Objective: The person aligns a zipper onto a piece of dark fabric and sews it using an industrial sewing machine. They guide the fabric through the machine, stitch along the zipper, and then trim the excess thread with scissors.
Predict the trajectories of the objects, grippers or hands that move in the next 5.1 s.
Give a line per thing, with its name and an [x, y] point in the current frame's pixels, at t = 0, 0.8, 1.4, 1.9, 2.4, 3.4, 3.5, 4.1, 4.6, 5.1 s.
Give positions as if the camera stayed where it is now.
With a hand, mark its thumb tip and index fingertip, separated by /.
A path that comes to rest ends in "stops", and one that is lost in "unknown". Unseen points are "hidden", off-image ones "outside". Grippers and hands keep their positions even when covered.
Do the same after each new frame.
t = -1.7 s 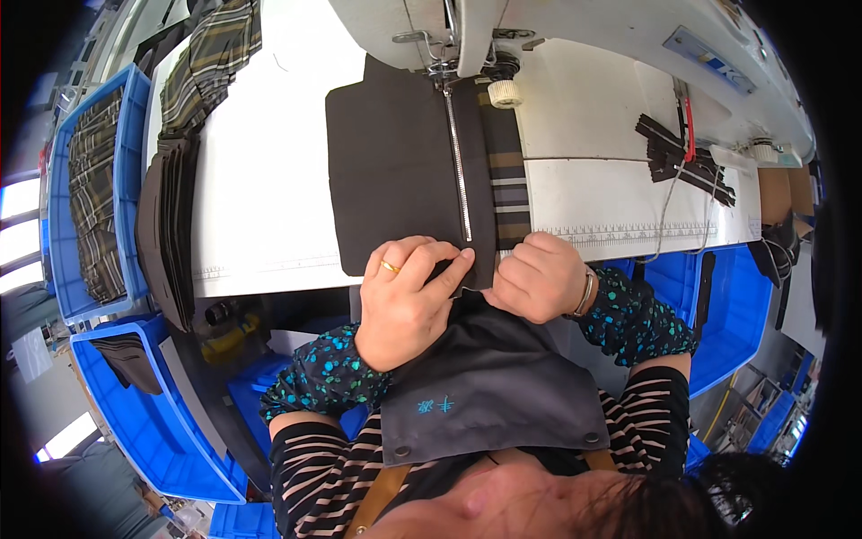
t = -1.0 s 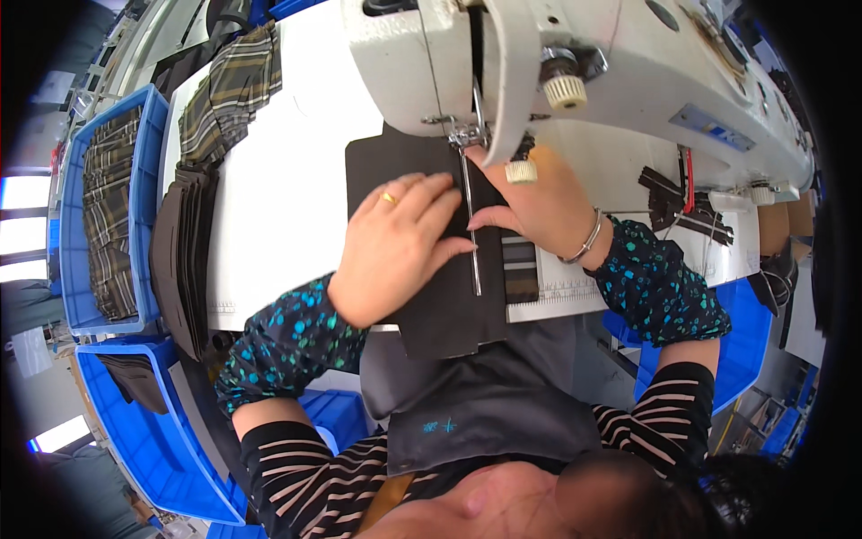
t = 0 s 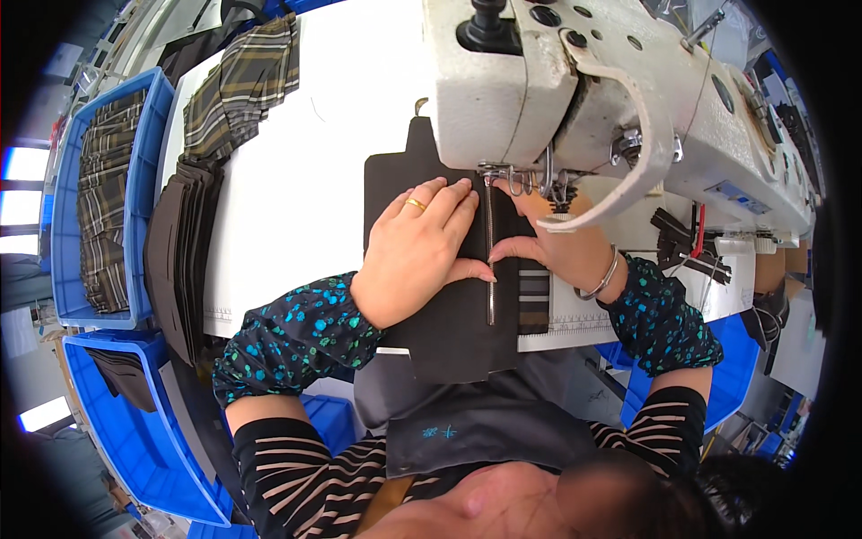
left hand: [484, 279]/[467, 196] [481, 285]/[471, 197] [481, 289]/[473, 197] [477, 283]/[472, 194] [477, 295]/[469, 207] [457, 360]/[488, 334] [455, 360]/[487, 334] [449, 358]/[484, 332] [455, 354]/[482, 329] [458, 355]/[483, 325]
right hand: [493, 259]/[497, 191] [495, 268]/[492, 206] [495, 266]/[492, 204] [494, 262]/[492, 208] [497, 273]/[497, 210] [511, 358]/[520, 358] [510, 357]/[518, 359] [509, 357]/[522, 363] [509, 359]/[522, 363] [503, 364]/[520, 364]

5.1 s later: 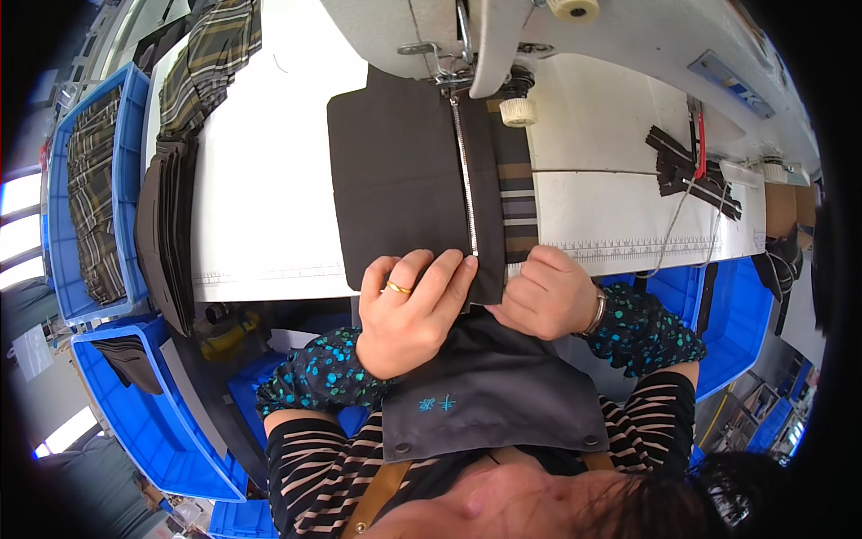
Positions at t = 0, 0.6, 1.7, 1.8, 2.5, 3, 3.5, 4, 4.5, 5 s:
left hand: [446, 296]/[467, 259] [459, 293]/[467, 261] [453, 183]/[448, 126] [453, 184]/[448, 127] [463, 185]/[453, 119] [464, 183]/[450, 120] [463, 185]/[455, 117] stops
right hand: [496, 303]/[515, 302] [484, 254]/[467, 207] [490, 259]/[469, 210] [490, 260]/[469, 211] unknown

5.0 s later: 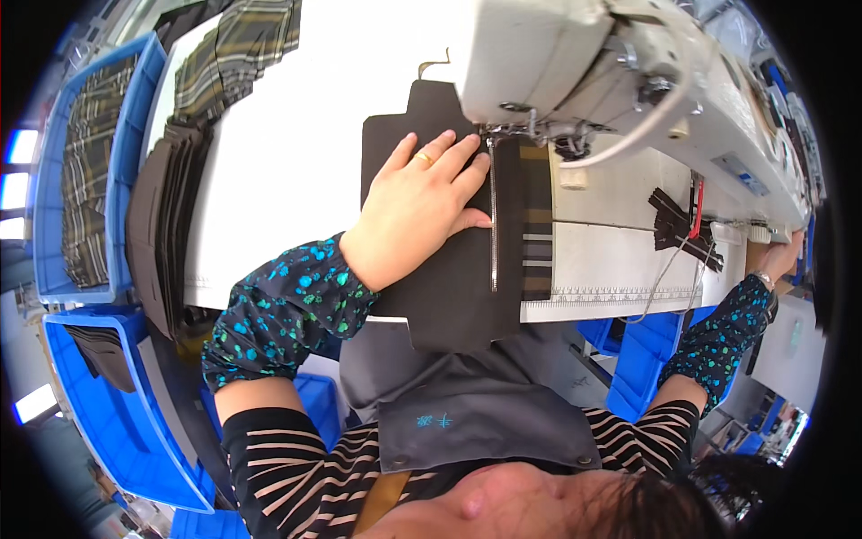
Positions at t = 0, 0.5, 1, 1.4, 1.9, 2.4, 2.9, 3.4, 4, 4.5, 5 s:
dark fabric panel with zipper and striped lining: [455, 216] [446, 228] [445, 230] [447, 226] [447, 228] [448, 224] [449, 220] [448, 213] [447, 210] [451, 165] [452, 159]
left hand: [482, 220]/[483, 157] [470, 223]/[470, 152] [467, 228]/[473, 159] [471, 226]/[474, 156] [470, 227]/[475, 158] [469, 222]/[473, 155] [467, 217]/[472, 151] [467, 216]/[467, 148] [467, 271]/[473, 196] [472, 221]/[467, 150] [471, 210]/[469, 155]
right hand: [797, 231]/[792, 217] [507, 232]/[504, 176] [496, 243]/[493, 177] [567, 132]/[560, 121] [547, 154]/[545, 139] [496, 232]/[497, 179] [498, 228]/[502, 179] [495, 223]/[504, 175] [499, 290]/[496, 214] [497, 243]/[503, 182] [497, 241]/[508, 187]

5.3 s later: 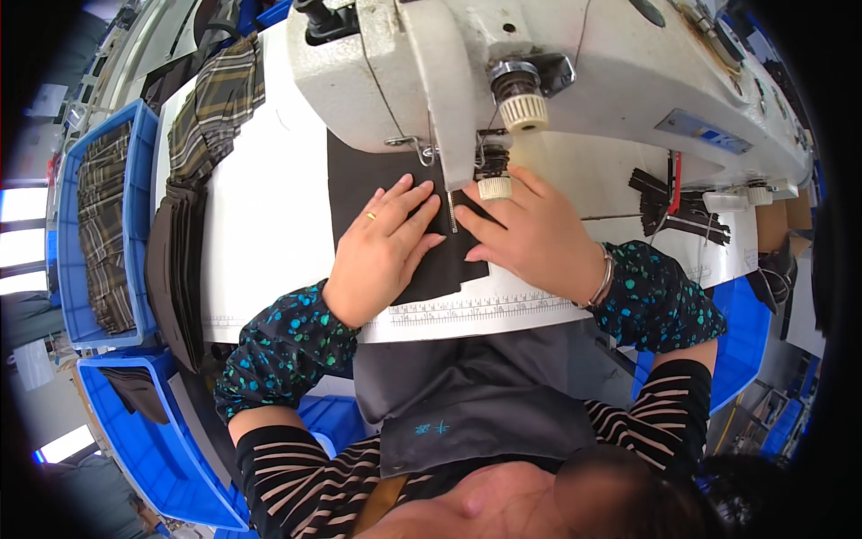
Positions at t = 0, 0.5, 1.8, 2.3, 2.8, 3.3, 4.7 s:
dark fabric panel with zipper and striped lining: [418, 181] [414, 175] [412, 149] [410, 147] [416, 147] [416, 140] [410, 125]
left hand: [432, 238]/[435, 197] [440, 245]/[446, 203] [444, 234]/[442, 193] [450, 253]/[448, 201] [447, 242]/[447, 201] [440, 230]/[444, 190] [446, 208]/[443, 174]
right hand: [477, 262]/[462, 213] [470, 272]/[466, 222] [474, 247]/[465, 199] [482, 252]/[463, 181] [478, 245]/[467, 195] [474, 243]/[469, 195] [471, 216]/[464, 175]

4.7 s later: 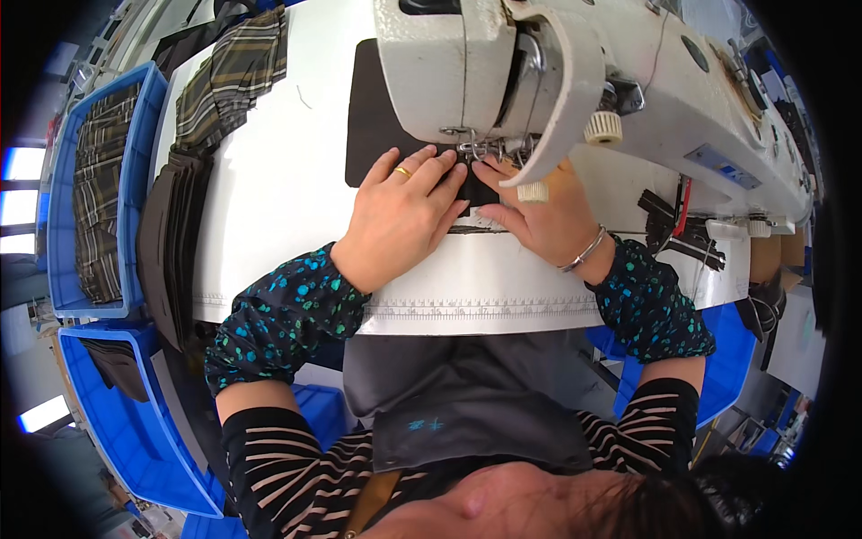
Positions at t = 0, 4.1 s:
dark fabric panel with zipper and striped lining: [434, 119] [525, 168]
left hand: [459, 205]/[460, 170] [488, 229]/[477, 191]
right hand: [483, 215]/[480, 174] [799, 222]/[797, 213]

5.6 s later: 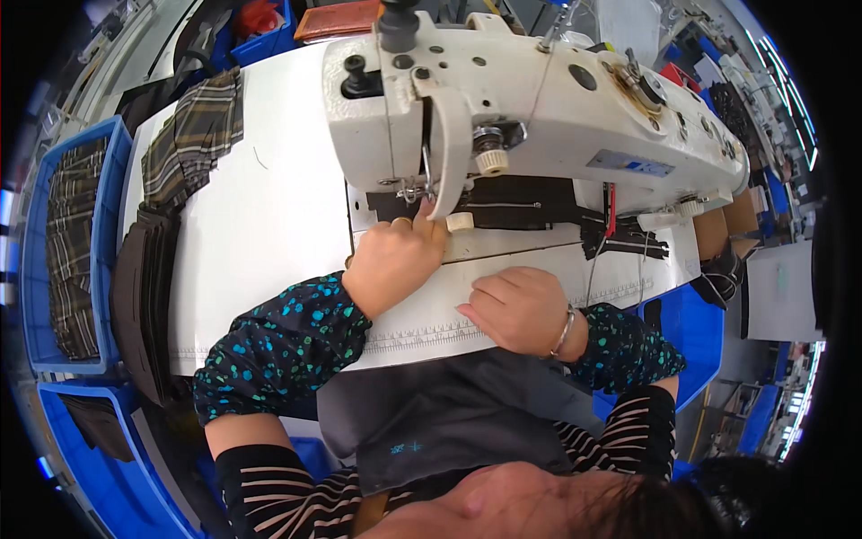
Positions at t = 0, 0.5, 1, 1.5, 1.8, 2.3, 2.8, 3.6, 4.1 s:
dark fabric panel with zipper and striped lining: [482, 193] [428, 189] [427, 182] [426, 183] [426, 184] [423, 185] [426, 186] [436, 185] [430, 190]
left hand: [423, 237]/[423, 225] [348, 243]/[341, 222] [362, 197]/[385, 170] [360, 195]/[374, 172] [344, 205]/[348, 191] [355, 195]/[369, 168] [329, 167]/[340, 141] [381, 244]/[403, 211] [391, 237]/[410, 209]
right hand: [482, 316]/[473, 295] [453, 220]/[464, 222] [460, 216]/[434, 193] [460, 212]/[434, 191] [461, 223]/[438, 198] [436, 222]/[430, 208] [434, 247]/[429, 213] [443, 248]/[443, 215] [764, 147]/[762, 135]

